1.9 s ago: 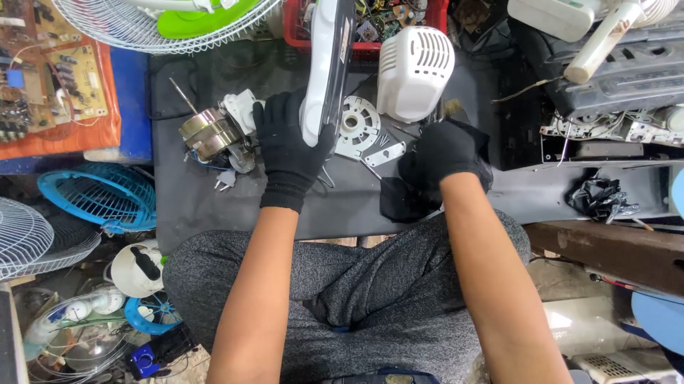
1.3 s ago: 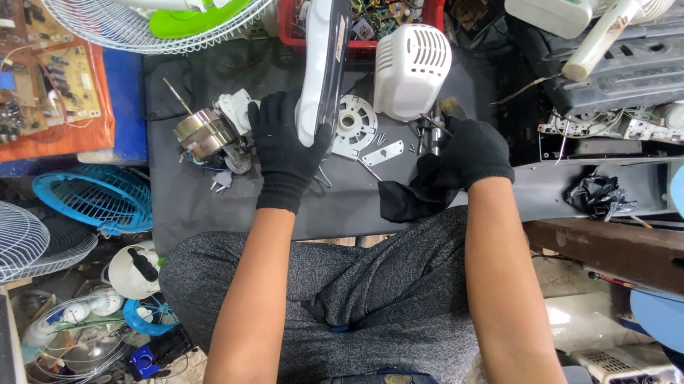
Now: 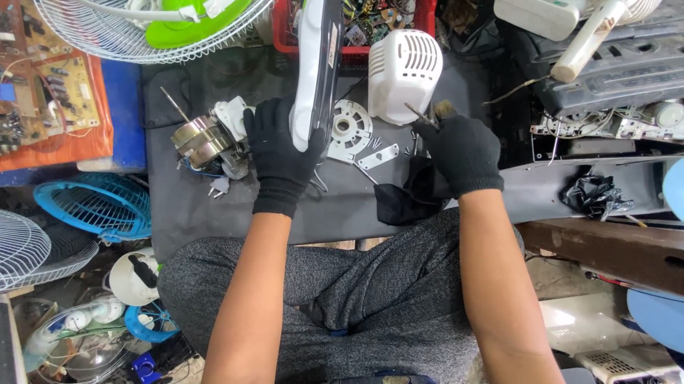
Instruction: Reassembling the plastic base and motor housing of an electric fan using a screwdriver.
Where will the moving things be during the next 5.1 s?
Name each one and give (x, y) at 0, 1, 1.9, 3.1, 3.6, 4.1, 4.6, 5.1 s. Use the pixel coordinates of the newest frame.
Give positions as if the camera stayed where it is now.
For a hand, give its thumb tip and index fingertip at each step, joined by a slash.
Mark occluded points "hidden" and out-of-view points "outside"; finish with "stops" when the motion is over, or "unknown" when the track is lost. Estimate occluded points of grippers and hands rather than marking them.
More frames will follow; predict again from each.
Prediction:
white fan base with black underside and attached motor: (317, 66) (314, 70) (316, 75) (333, 105) (323, 122) (299, 143) (295, 133) (296, 109)
green-handled screwdriver: (425, 121) (395, 140) hidden (394, 160) (394, 160) hidden hidden hidden
left hand: (324, 131)/(295, 98) (325, 132)/(295, 100) (325, 133)/(296, 105) (333, 168)/(307, 127) (313, 173)/(293, 147) (259, 187)/(237, 162) (290, 203)/(264, 191) (259, 173)/(239, 162)
right hand: (417, 117)/(442, 142) (398, 148)/(403, 150) (340, 142)/(345, 132) (314, 149)/(356, 88) (308, 160)/(375, 84) (329, 136)/(333, 132) (325, 127)/(325, 137) (354, 102)/(349, 108)

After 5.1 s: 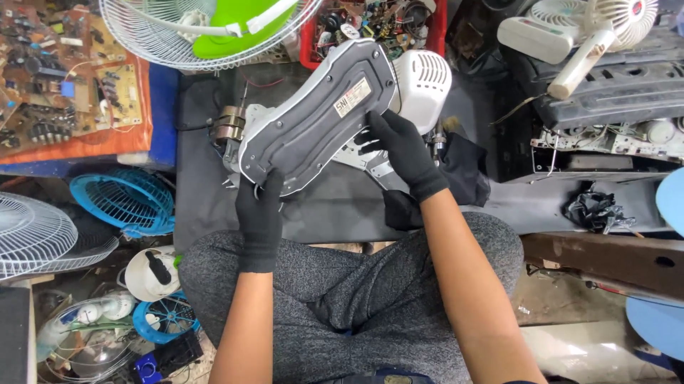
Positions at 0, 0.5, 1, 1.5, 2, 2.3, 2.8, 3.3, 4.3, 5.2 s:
white fan base with black underside and attached motor: (316, 117) (306, 131) (316, 138) (314, 133) (317, 134) (319, 136) (319, 138) (318, 138) (322, 129) (316, 124)
left hand: (279, 173)/(262, 162) (253, 163)/(233, 156) (274, 160)/(203, 144) (324, 206)/(306, 178) (342, 204)/(318, 177) (339, 203)/(316, 176) (344, 202)/(314, 175) (316, 208)/(321, 190) (307, 168)/(292, 93) (303, 164)/(275, 96)
right hand: (369, 113)/(363, 119) (381, 119)/(379, 133) (372, 110)/(376, 133) (375, 105)/(376, 133) (376, 106)/(377, 131) (379, 109)/(381, 136) (376, 110)/(379, 137) (373, 111)/(374, 137) (419, 150)/(421, 144) (397, 155)/(403, 150)

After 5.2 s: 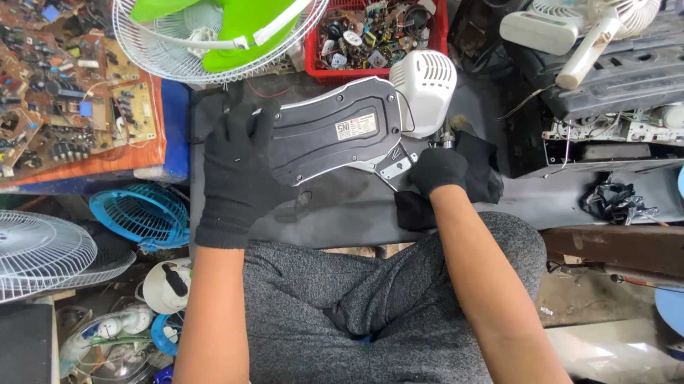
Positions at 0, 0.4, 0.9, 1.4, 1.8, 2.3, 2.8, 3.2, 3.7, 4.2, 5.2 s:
white fan base with black underside and attached motor: (315, 133) (314, 139) (308, 139) (297, 129) (292, 131) (316, 167) (312, 165) (301, 150) (304, 154) (307, 169) (320, 165)
green-handled screwdriver: hidden hidden (423, 142) (391, 174) (392, 155) (398, 125) (391, 124) (374, 103) (374, 102) (369, 107) hidden
left hand: (305, 174)/(273, 108) (299, 182)/(278, 109) (299, 184)/(275, 111) (291, 179)/(245, 105) (287, 178)/(234, 110) (315, 204)/(278, 162) (308, 196)/(267, 165) (277, 205)/(255, 194) (259, 190)/(198, 163) (309, 213)/(221, 180) (310, 198)/(243, 168)
right hand: (399, 159)/(405, 153) (402, 158)/(411, 152) (416, 160)/(426, 155) (382, 169)/(387, 190) (401, 150)/(397, 181) (372, 139)/(386, 123) (374, 133)/(384, 124) (376, 125)/(378, 146) (376, 125)/(381, 146) (372, 134)/(378, 137) (375, 135)/(389, 157)

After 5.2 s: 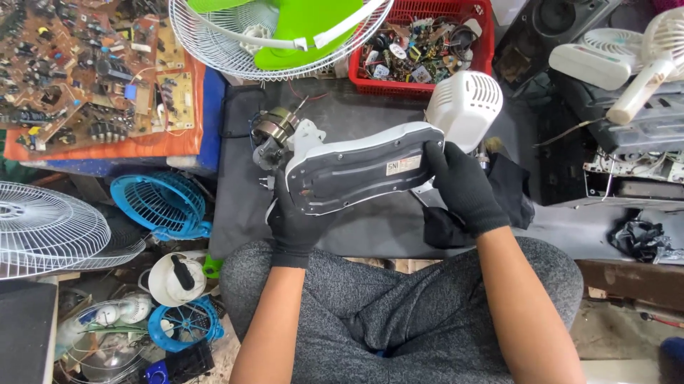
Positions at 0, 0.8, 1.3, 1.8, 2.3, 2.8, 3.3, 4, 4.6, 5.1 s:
white fan base with black underside and attached motor: (363, 169) (357, 163) (337, 182) (332, 182) (330, 176) (332, 173) (331, 173) (336, 165) (346, 168) (347, 166)
green-handled screwdriver: hidden hidden hidden hidden hidden hidden (412, 171) (405, 137) (408, 133) (387, 160)
left hand: (349, 200)/(288, 163) (340, 198)/(273, 161) (297, 196)/(232, 184) (284, 190)/(242, 175) (292, 189)/(233, 181) (302, 189)/(241, 177) (310, 186)/(247, 171) (285, 190)/(268, 179) (308, 204)/(290, 192) (334, 190)/(302, 158)
right hand: (423, 145)/(430, 168) (418, 152)/(421, 188) (393, 179)/(399, 213) (385, 183)/(392, 216) (388, 169)/(391, 194) (394, 177)/(403, 181) (415, 178)/(421, 186) (397, 144)/(398, 141) (403, 149)/(409, 129) (402, 160)/(407, 139)

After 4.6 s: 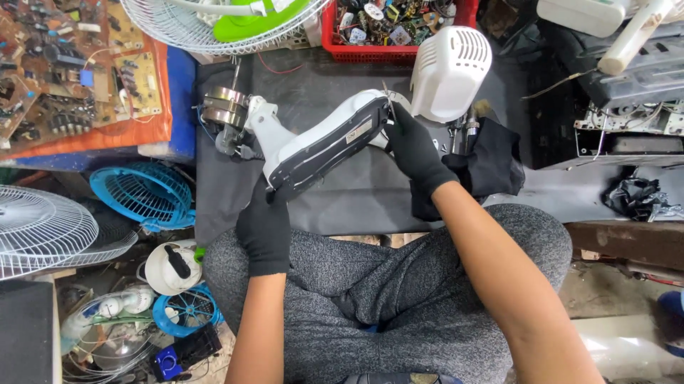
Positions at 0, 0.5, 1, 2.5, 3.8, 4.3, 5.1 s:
green-handled screwdriver: (390, 105) (368, 134) (340, 170) (335, 180) (345, 179) (339, 176) (335, 177)
left hand: (288, 187)/(269, 175) (313, 170)/(275, 138) (309, 166)/(286, 145) (308, 163)/(287, 146) (312, 160)/(288, 144) stops
right hand: (385, 122)/(391, 100) (383, 134)/(387, 110) (346, 187)/(346, 160) (346, 185)/(342, 192) (362, 169)/(342, 173) (340, 191)/(345, 175) (341, 183)/(341, 185)

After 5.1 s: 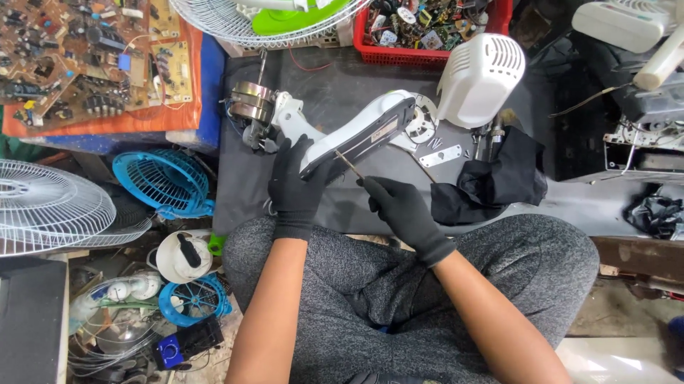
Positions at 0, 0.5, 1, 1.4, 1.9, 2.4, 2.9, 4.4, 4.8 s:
green-handled screwdriver: (358, 176) (358, 194) (361, 193) (364, 193) (362, 193) (363, 193) stops
right hand: (364, 183)/(363, 185) (366, 197)/(374, 201) (368, 198)/(372, 203) (372, 201)/(375, 204) (369, 198)/(374, 202) (370, 196)/(365, 206) (374, 186)/(368, 203) (376, 181)/(369, 198) (378, 192)/(373, 186)

